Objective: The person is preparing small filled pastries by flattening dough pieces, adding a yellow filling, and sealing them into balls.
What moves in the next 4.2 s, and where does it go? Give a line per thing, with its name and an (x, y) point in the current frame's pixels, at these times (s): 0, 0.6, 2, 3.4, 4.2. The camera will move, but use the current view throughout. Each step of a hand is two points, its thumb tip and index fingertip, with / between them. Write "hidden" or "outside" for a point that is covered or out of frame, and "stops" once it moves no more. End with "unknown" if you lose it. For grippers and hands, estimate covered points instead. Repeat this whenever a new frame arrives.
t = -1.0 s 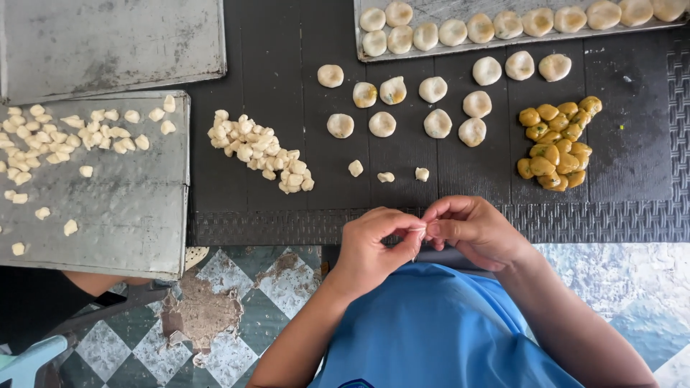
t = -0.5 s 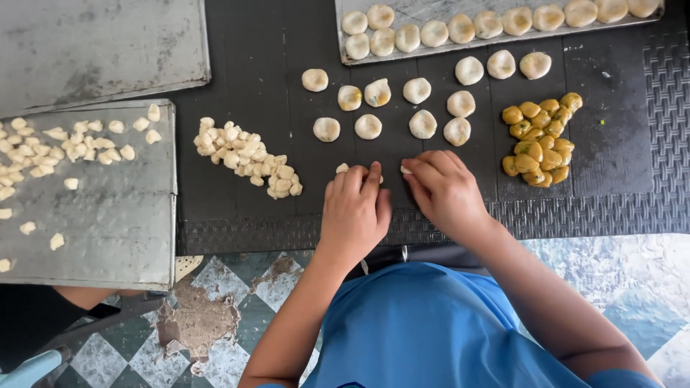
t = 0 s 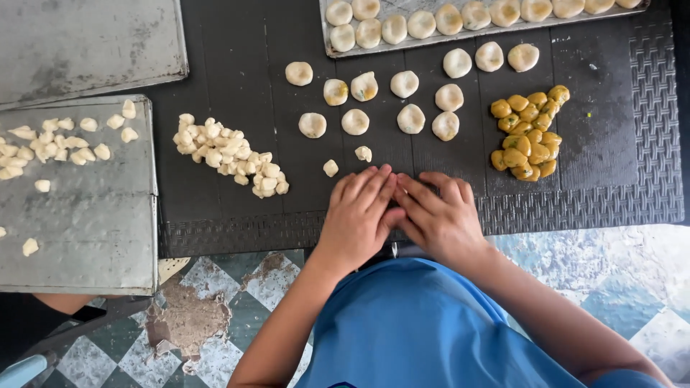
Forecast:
small dough piece (pastry wrapper): (397, 176) (402, 187) (406, 189) (391, 200) (499, 84)
left hand: (400, 209)/(394, 175) (405, 227)/(404, 193) (402, 201)/(395, 179) (370, 187)/(373, 176) (399, 200)/(398, 166)
right hand: (395, 209)/(396, 189) (504, 125)/(500, 104) (405, 189)/(406, 180) (394, 206)/(391, 179) (397, 188)/(395, 179)

